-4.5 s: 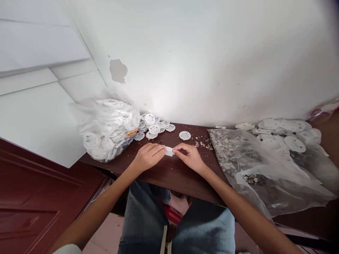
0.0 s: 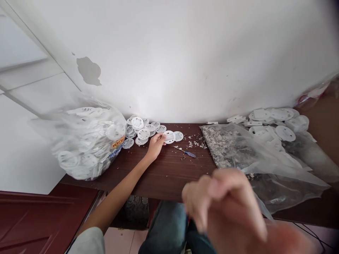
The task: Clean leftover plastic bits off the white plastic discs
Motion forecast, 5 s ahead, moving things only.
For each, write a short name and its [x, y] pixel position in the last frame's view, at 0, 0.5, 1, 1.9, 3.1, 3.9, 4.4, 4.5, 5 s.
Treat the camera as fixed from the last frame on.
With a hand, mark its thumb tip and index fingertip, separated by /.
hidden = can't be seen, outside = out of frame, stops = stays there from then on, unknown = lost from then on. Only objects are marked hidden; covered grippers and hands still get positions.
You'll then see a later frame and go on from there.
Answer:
small blue-handled screwdriver: [185, 152] [182, 152] [185, 135] [180, 137] [176, 139] stops
left hand: [167, 134]/[168, 134] [167, 130]/[171, 127] [166, 130]/[170, 128] [169, 130]/[173, 132] [166, 129]/[168, 133] [168, 130]/[169, 136] [165, 131]/[167, 137] [166, 131]/[167, 136] [164, 128]/[170, 133]
right hand: [217, 202]/[200, 174] [189, 153]/[188, 153] [186, 136]/[187, 133] [181, 139]/[182, 141] [178, 140]/[180, 144] [175, 144]/[177, 148] [172, 144]/[174, 150] [172, 144]/[174, 150] [178, 140]/[180, 148]

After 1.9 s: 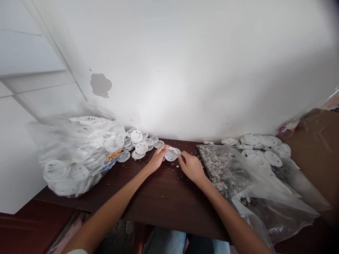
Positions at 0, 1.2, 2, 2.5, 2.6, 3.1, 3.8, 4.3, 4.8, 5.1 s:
white plastic disc: [173, 150] [168, 153] [170, 155] [168, 156] [168, 156] [169, 154] [176, 157] [169, 168] [162, 177] [166, 175]
small blue-handled screwdriver: [179, 155] [175, 157] [174, 158] [175, 158] [175, 158] [176, 157] [187, 153] [179, 158] [173, 166] [177, 163]
left hand: [169, 147]/[172, 149] [166, 146]/[167, 149] [168, 146]/[169, 152] [165, 147]/[166, 153] [165, 147]/[166, 153] [164, 144]/[170, 150] [178, 157]/[177, 154] [167, 169]/[167, 168] [158, 172]/[158, 172] [152, 179]/[151, 178]
right hand: [180, 157]/[180, 159] [177, 158]/[178, 162] [174, 162]/[175, 166] [171, 161]/[172, 168] [171, 161]/[172, 168] [177, 158]/[178, 166] [180, 159]/[184, 159] [174, 169]/[178, 169] [169, 176]/[172, 175] [172, 173]/[176, 172]

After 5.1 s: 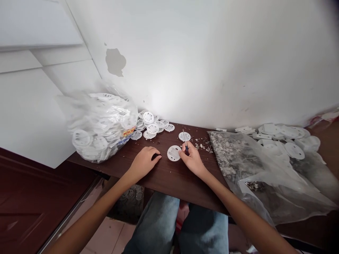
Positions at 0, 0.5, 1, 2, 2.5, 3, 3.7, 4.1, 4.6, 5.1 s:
white plastic disc: [174, 153] [174, 151] [174, 140] [175, 141] [174, 142] [176, 138] [184, 137] [182, 140] [182, 138] [188, 132]
small blue-handled screwdriver: [186, 143] [188, 142] [179, 146] [177, 147] [177, 147] [182, 146] [182, 143] [179, 145] [197, 133] [204, 131]
left hand: [160, 155]/[159, 155] [169, 144]/[172, 150] [170, 135]/[171, 138] [168, 133]/[170, 145] [167, 134]/[168, 144] [169, 133]/[172, 143] [180, 141]/[181, 141] [180, 146]/[178, 145] [185, 142]/[184, 137] [190, 130]/[191, 129]
right hand: [180, 152]/[184, 151] [180, 147]/[186, 150] [179, 147]/[183, 154] [178, 148]/[180, 156] [177, 148]/[179, 156] [179, 146]/[182, 153] [181, 145]/[180, 146] [181, 147]/[181, 148] [195, 135]/[194, 139] [200, 131]/[200, 135]

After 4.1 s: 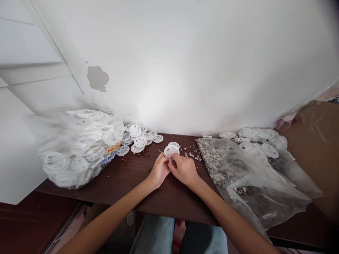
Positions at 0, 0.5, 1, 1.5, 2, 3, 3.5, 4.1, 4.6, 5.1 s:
white plastic disc: [171, 152] [171, 150] [177, 143] [174, 145] [176, 146] [171, 144] [171, 144] [161, 141] stops
small blue-handled screwdriver: [168, 157] [185, 143] [191, 141] [189, 143] [193, 140] [186, 146] [184, 146] [163, 173] [161, 177] [165, 170]
left hand: [169, 158]/[168, 157] [175, 154]/[173, 149] [178, 141]/[179, 140] [176, 143]/[175, 141] [179, 149]/[175, 140] [174, 141]/[173, 137] [174, 142]/[174, 140] [161, 145]/[160, 136] [160, 142]/[158, 135] [161, 143]/[158, 133]
right hand: [171, 159]/[171, 160] [183, 146]/[183, 149] [188, 141]/[188, 145] [185, 144]/[187, 145] [187, 143]/[188, 141] [180, 146]/[180, 148] [178, 147]/[179, 150] [165, 175]/[164, 177] [162, 179]/[161, 180] [162, 173]/[163, 175]

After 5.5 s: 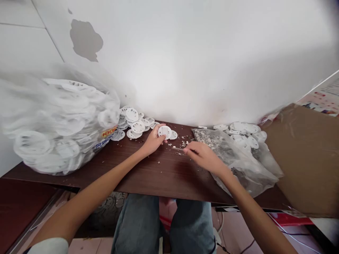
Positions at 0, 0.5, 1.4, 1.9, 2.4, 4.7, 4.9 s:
white plastic disc: [165, 133] [168, 139] [168, 130] [167, 130] [165, 131] hidden [169, 135]
small blue-handled screwdriver: [184, 150] [179, 166] [184, 165] stops
left hand: [166, 136]/[166, 125] [170, 143]/[172, 133] [167, 132]/[168, 126] [169, 129]/[169, 125] [167, 130]/[166, 126] [157, 129]/[162, 131] [167, 135]/[171, 131]
right hand: [184, 150]/[185, 157] [179, 164]/[178, 164] [182, 153]/[182, 152] [182, 155]/[181, 155] [181, 150]/[179, 149] [152, 130]/[150, 129] [173, 127]/[174, 128]

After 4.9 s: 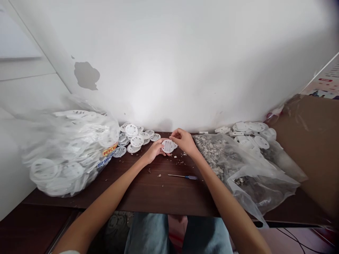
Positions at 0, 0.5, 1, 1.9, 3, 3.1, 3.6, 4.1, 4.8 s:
white plastic disc: [168, 146] [167, 146] [167, 146] [168, 146] [168, 146] [169, 147] [169, 148] [166, 141] [164, 138]
right hand: [170, 137]/[172, 138] [173, 142]/[173, 140] [172, 143]/[172, 143] [172, 144]/[171, 143] [173, 143]/[171, 141] [175, 141]/[173, 139] [171, 143]/[171, 144] [170, 141]/[170, 140] [174, 147]/[176, 150]

